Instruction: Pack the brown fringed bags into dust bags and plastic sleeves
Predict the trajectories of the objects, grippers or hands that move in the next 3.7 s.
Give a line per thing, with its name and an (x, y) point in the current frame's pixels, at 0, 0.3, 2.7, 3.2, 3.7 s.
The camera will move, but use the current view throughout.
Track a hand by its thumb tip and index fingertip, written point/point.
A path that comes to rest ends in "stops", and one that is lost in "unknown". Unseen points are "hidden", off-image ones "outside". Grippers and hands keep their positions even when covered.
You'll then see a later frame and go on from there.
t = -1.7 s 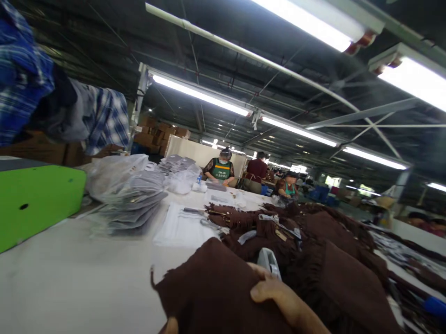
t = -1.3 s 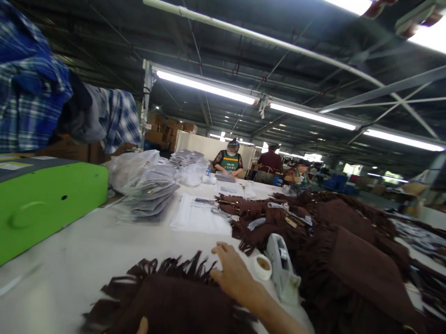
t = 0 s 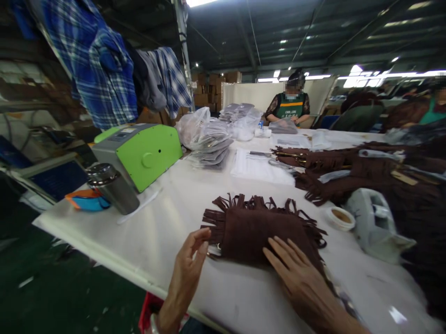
brown fringed bag: (263, 237) (264, 228) (261, 241) (253, 196) (244, 236)
left hand: (204, 241)/(204, 232) (209, 249)/(213, 243) (222, 249)/(241, 239) (261, 181)/(265, 177) (237, 245)/(236, 240)
right hand: (291, 269)/(267, 249) (265, 239)/(247, 224) (360, 305)/(334, 285) unknown

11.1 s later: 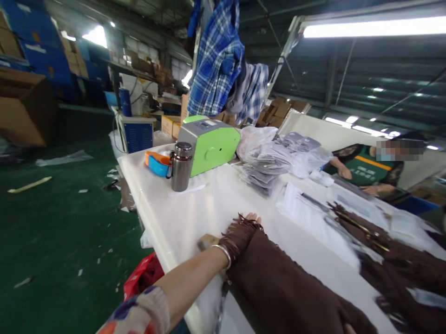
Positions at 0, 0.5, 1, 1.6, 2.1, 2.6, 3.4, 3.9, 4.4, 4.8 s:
brown fringed bag: (286, 289) (284, 306) (307, 328) (296, 308) (302, 294) (292, 303) (289, 308) (295, 290) (298, 289) (310, 306)

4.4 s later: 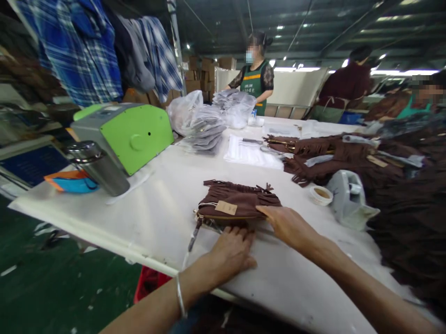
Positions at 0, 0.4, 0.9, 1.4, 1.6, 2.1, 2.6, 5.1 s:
brown fringed bag: (239, 204) (244, 209) (243, 210) (245, 211) (244, 210) (241, 211) (232, 206) (240, 194)
left hand: (256, 264)/(255, 240) (195, 239)/(194, 233) (243, 263)/(236, 250) (240, 258)/(241, 250) (217, 237)/(224, 233) (193, 214)/(195, 202) (197, 218)/(205, 209) (222, 174)/(229, 191)
right hand: (273, 218)/(256, 209) (283, 236)/(260, 219) (281, 231)/(259, 217) (249, 245)/(241, 240) (249, 237)/(243, 239) (239, 221)/(239, 212) (234, 211)/(237, 214) (270, 189)/(264, 197)

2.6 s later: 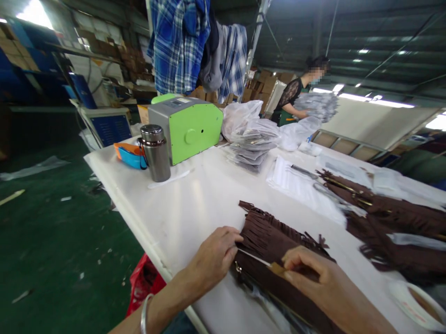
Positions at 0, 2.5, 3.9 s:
brown fringed bag: (284, 260) (287, 240) (296, 244)
left hand: (232, 248)/(245, 242) (271, 204)/(273, 227) (273, 242)/(282, 228)
right hand: (286, 269)/(288, 275) (333, 253)/(318, 258) unknown

